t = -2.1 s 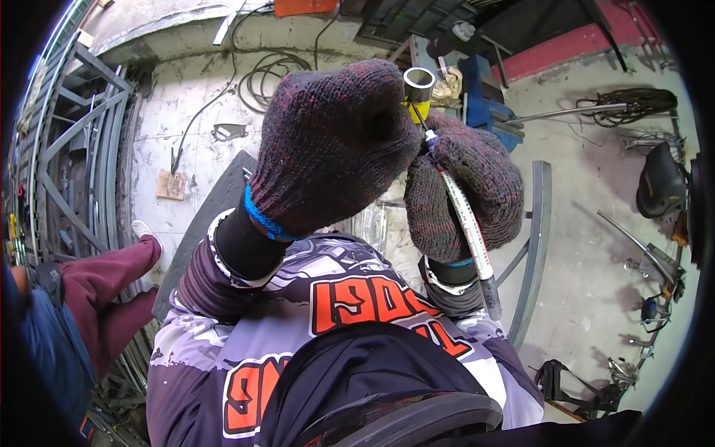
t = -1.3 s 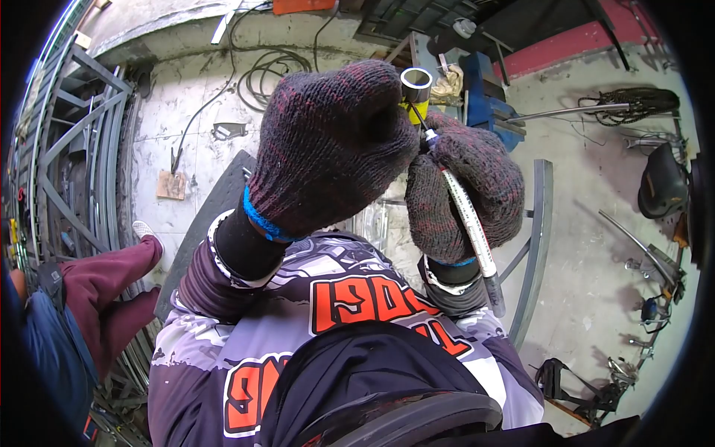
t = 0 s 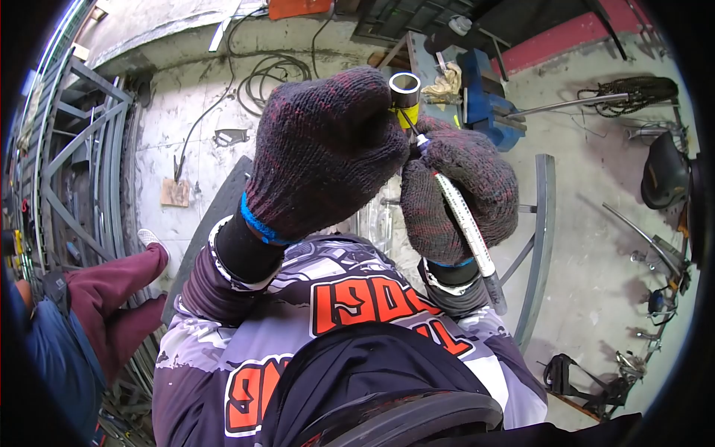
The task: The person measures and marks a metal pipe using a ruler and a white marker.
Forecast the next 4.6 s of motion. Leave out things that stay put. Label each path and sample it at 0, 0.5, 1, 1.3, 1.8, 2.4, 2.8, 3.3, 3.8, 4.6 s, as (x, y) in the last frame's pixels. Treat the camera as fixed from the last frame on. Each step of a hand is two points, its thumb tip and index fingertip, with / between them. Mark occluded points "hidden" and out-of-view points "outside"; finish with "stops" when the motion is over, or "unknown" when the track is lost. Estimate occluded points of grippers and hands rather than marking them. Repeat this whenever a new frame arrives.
shiny metal pipe: (406, 102) (406, 106) (407, 109) (406, 111) (383, 152) stops
white marker: (461, 217) (465, 218) (466, 222) (465, 225) (473, 231) (464, 235) (467, 236) (467, 242) (472, 237) (466, 230)
yellow measuring tape strip: (406, 115) (407, 119) (408, 122) (407, 125) (381, 148) (383, 151) stops
left hand: (395, 127)/(386, 116) (397, 128)/(384, 121) (391, 133)/(381, 122) (389, 135)/(387, 123) (358, 153)/(368, 134) (354, 159)/(370, 138) (354, 162)/(374, 140) (364, 161)/(374, 147) (358, 171)/(374, 148) (364, 158)/(373, 145)
right hand: (404, 163)/(425, 141) (410, 164)/(432, 143) (410, 165)/(437, 144) (405, 173)/(427, 153) (409, 188)/(438, 169) (389, 189)/(410, 170) (387, 188)/(409, 169) (394, 196)/(413, 173) (395, 198)/(412, 168) (385, 188)/(409, 171)

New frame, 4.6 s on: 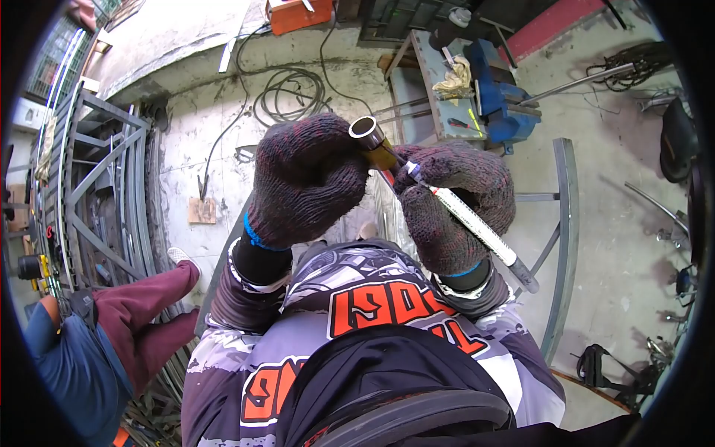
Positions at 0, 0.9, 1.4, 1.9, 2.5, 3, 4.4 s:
shiny metal pipe: (381, 158) (381, 161) (295, 253) (315, 246) (318, 235) (322, 235) (377, 158)
white marker: (470, 222) (479, 209) (469, 222) (461, 232) (470, 212) (469, 209) (538, 176)
yellow measuring tape strip: (380, 156) (379, 159) (276, 207) (295, 210) (301, 199) (306, 200) (370, 181)
left hand: (360, 162)/(366, 148) (356, 164)/(365, 147) (279, 162)/(308, 153) (291, 185)/(298, 153) (269, 157)/(298, 141) (262, 143)/(294, 137) (307, 187)/(339, 174)
right hand: (387, 189)/(406, 169) (392, 176)/(414, 166) (371, 215)/(381, 170) (354, 219)/(364, 171) (355, 210)/(363, 155) (353, 195)/(372, 165) (468, 173)/(492, 130)

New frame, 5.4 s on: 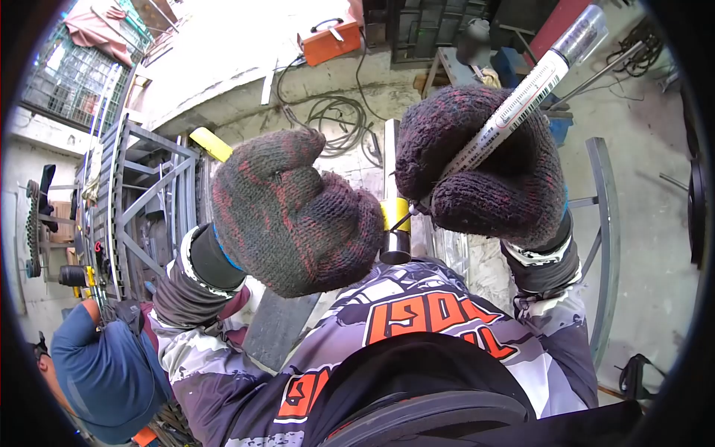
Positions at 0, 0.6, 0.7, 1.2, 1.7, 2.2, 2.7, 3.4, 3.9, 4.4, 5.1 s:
shiny metal pipe: (394, 196) (391, 183) (390, 182) (411, 195) (402, 222) (406, 232) (401, 210) (388, 145) (395, 119) (399, 120) (405, 121)
white marker: (508, 116) (522, 127) (531, 127) (543, 132) (508, 104) (504, 117) (511, 116) (518, 124) (456, 232) (459, 233) (464, 228)
yellow measuring tape strip: (392, 215) (387, 202) (386, 202) (408, 217) (401, 219) (407, 227) (402, 216) (384, 134) (393, 133) (398, 138) (404, 141)
left hand: (330, 215)/(363, 210) (321, 202)/(359, 195) (322, 204)/(364, 191) (339, 212)/(372, 206) (348, 227)/(342, 210) (360, 224)/(346, 213) (345, 224)/(355, 214) (367, 142)/(363, 133) (375, 141)/(359, 142) (384, 150)/(364, 153) (384, 158)/(372, 156)
right hand: (426, 229)/(406, 155) (448, 208)/(422, 140) (453, 207)/(435, 151) (457, 206)/(444, 158) (427, 231)/(413, 178) (430, 244)/(410, 198) (433, 230)/(424, 182) (484, 137)/(467, 122) (398, 201)/(416, 176) (399, 191)/(411, 168) (404, 185)/(410, 159)

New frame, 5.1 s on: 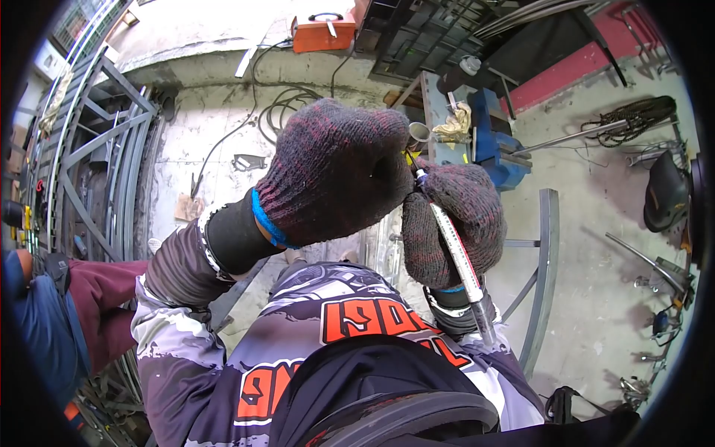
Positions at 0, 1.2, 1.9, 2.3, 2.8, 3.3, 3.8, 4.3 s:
shiny metal pipe: (417, 139) (416, 139) (418, 131) (424, 136) (422, 140) (422, 144) (399, 172) (380, 172)
white marker: (454, 246) (498, 235) (480, 237) (455, 248) (450, 246) (450, 244) (492, 245) (432, 233)
yellow measuring tape strip: (410, 156) (413, 151) (412, 142) (425, 147) (421, 157) (420, 164) (408, 162) (383, 150)
left hand: (384, 166)/(378, 162) (388, 162)/(377, 154) (395, 151)/(389, 143) (399, 156)/(391, 152) (396, 158)/(395, 156) (395, 164)/(392, 160) (385, 165)/(376, 157) (360, 156)/(351, 157)
right hand: (404, 197)/(421, 176) (466, 201)/(475, 173) (435, 192)/(444, 177) (416, 194)/(431, 174) (413, 194)/(424, 173) (412, 196)/(422, 177) (450, 194)/(452, 183) (388, 217)/(385, 197)

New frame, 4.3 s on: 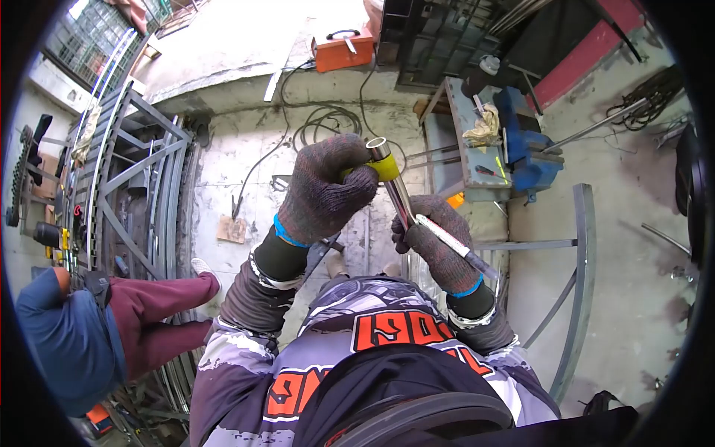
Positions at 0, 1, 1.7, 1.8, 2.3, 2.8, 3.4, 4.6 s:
shiny metal pipe: (394, 188) (387, 195) (392, 215) (391, 222) (371, 236) (360, 244) (355, 248) (379, 271)
white marker: (452, 244) (440, 224) (442, 215) (438, 221) (403, 237) (384, 253) (389, 271) (439, 242)
yellow measuring tape strip: (382, 169) (282, 208) (319, 304) (318, 306) (264, 269) (268, 248) (276, 266) (276, 266)
left hand: (370, 175)/(362, 176) (284, 189)/(270, 168) (325, 311)/(310, 301) (324, 314)/(310, 302) (291, 261)/(288, 254) (295, 253)/(290, 246) (356, 253)/(349, 248) (391, 279)/(376, 272)
right hand: (407, 230)/(405, 211) (407, 212)/(403, 201) (412, 223)/(400, 215) (407, 235)/(398, 224) (383, 241)/(377, 236) (366, 255)/(360, 248) (360, 274)/(359, 260) (401, 244)/(396, 225)

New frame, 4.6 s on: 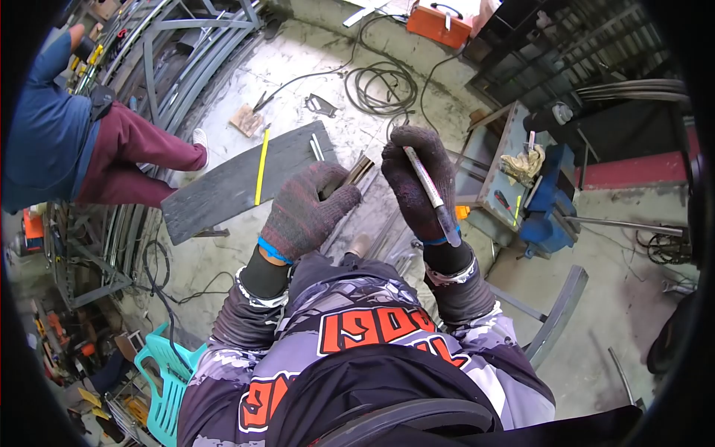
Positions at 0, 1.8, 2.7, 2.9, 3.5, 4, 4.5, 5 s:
shiny metal pipe: (350, 182) (310, 170) (311, 170) (316, 169) (314, 168) (315, 171) (290, 202) (324, 149)
white marker: (428, 188) (619, 319) (621, 334) (624, 328) (497, 222) (430, 232) (399, 182) (365, 169)
left hand: (356, 195)/(346, 184) (317, 181)/(311, 174) (318, 185)/(314, 180) (321, 183)/(318, 178) (321, 181)/(318, 171) (318, 158)/(322, 168) (294, 189)/(298, 191) (341, 167)/(341, 159)
right hand: (388, 167)/(395, 140) (437, 360)/(438, 362) (409, 364)/(411, 362) (384, 354)/(389, 360) (460, 252)/(491, 150) (399, 200)/(414, 175) (368, 176)/(361, 172) (365, 154)/(374, 155)

